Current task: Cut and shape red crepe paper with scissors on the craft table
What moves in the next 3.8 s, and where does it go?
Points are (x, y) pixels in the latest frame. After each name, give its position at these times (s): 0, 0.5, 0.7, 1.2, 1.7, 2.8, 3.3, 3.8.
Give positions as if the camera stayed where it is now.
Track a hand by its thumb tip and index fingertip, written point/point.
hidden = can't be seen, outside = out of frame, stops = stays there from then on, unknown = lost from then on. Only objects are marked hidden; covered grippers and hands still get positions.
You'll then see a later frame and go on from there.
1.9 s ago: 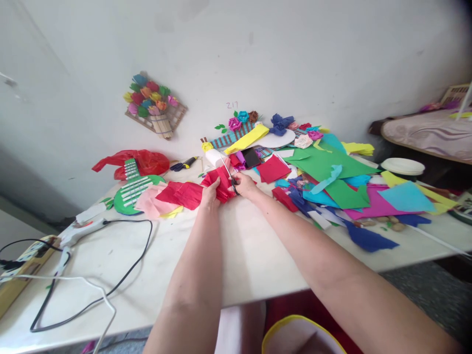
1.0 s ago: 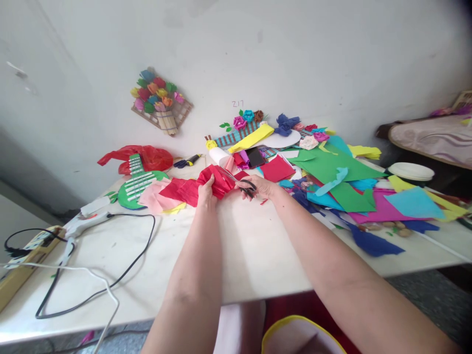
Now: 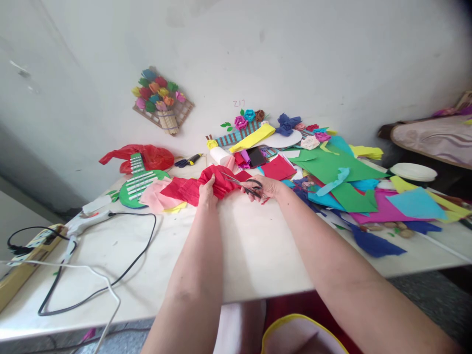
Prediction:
black-handled scissors: (244, 184) (243, 184) (241, 185) (238, 184) (236, 184) stops
right hand: (241, 183)/(243, 192) (239, 184)/(240, 191) (236, 185)/(241, 190) (233, 184)/(239, 190) (231, 182)/(237, 190) (230, 184)/(236, 190) (228, 187)/(235, 190) (230, 184)/(233, 186)

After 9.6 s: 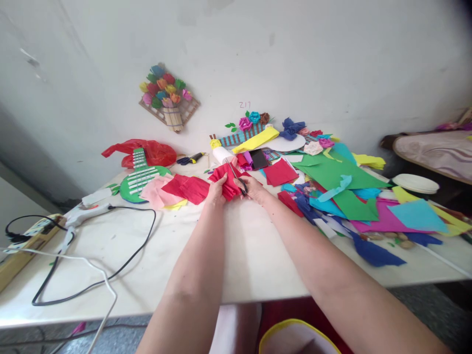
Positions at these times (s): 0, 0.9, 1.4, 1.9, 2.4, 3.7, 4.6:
black-handled scissors: (239, 180) (241, 178) (239, 178) (240, 178) (241, 178) (248, 174) (265, 179)
right hand: (234, 182)/(239, 186) (235, 178)/(239, 187) (235, 179)/(240, 186) (235, 178)/(239, 186) (237, 176)/(241, 186) (242, 174)/(245, 176) (266, 180)/(270, 178)

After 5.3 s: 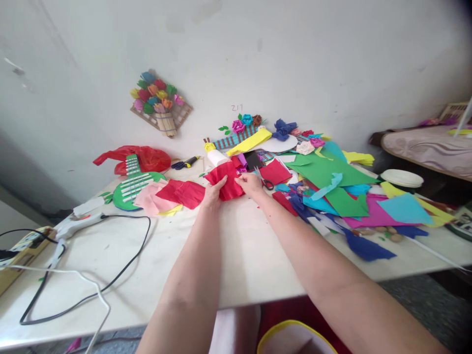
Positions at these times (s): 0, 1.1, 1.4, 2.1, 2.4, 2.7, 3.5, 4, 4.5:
right hand: (236, 179)/(238, 185) (245, 174)/(244, 177) (245, 174)/(244, 177) (244, 176)/(243, 178) (244, 176)/(243, 178) (244, 176)/(243, 178) (242, 177)/(242, 178) (240, 178)/(239, 175) (238, 180)/(238, 176)

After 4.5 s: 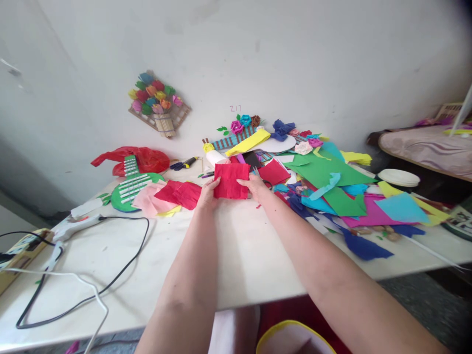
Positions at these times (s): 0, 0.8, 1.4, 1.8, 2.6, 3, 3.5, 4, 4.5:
black-handled scissors: (258, 175) (258, 175) (258, 175) (258, 175) (258, 175) (258, 179) (257, 176) (252, 171) (236, 176)
red crepe paper piece: (232, 181) (233, 174) (230, 176) (231, 176) (231, 178) (225, 175) (223, 176) (220, 175) (218, 175)
left hand: (219, 177)/(221, 176) (225, 177)/(227, 173) (221, 176)/(222, 173) (221, 175)/(223, 173) (225, 177)/(227, 172) (219, 176)/(219, 171) (217, 176)/(217, 171) (213, 175)/(212, 171) (210, 175)/(211, 171)
right hand: (236, 180)/(237, 176) (238, 176)/(239, 173) (244, 173)/(245, 173) (244, 171)/(246, 173) (243, 173)/(245, 174) (260, 178)/(261, 177) (260, 184)/(262, 180) (247, 171)/(248, 174) (231, 172)/(230, 181)

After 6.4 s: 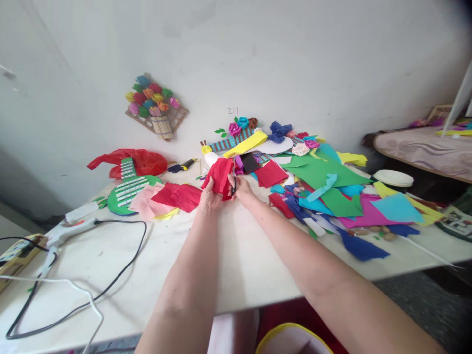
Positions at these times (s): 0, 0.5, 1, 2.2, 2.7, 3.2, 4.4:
black-handled scissors: (233, 178) (233, 177) (234, 177) hidden (259, 169) (258, 168) (249, 171)
red crepe paper piece: (220, 177) (220, 177) (221, 177) (237, 186) (238, 189) (234, 183) (223, 177)
left hand: (212, 177)/(217, 174) (213, 177)/(220, 174) (214, 177)/(219, 174) (233, 189)/(235, 184) (234, 191)/(236, 186) (228, 182)/(229, 182) (217, 178)/(216, 177)

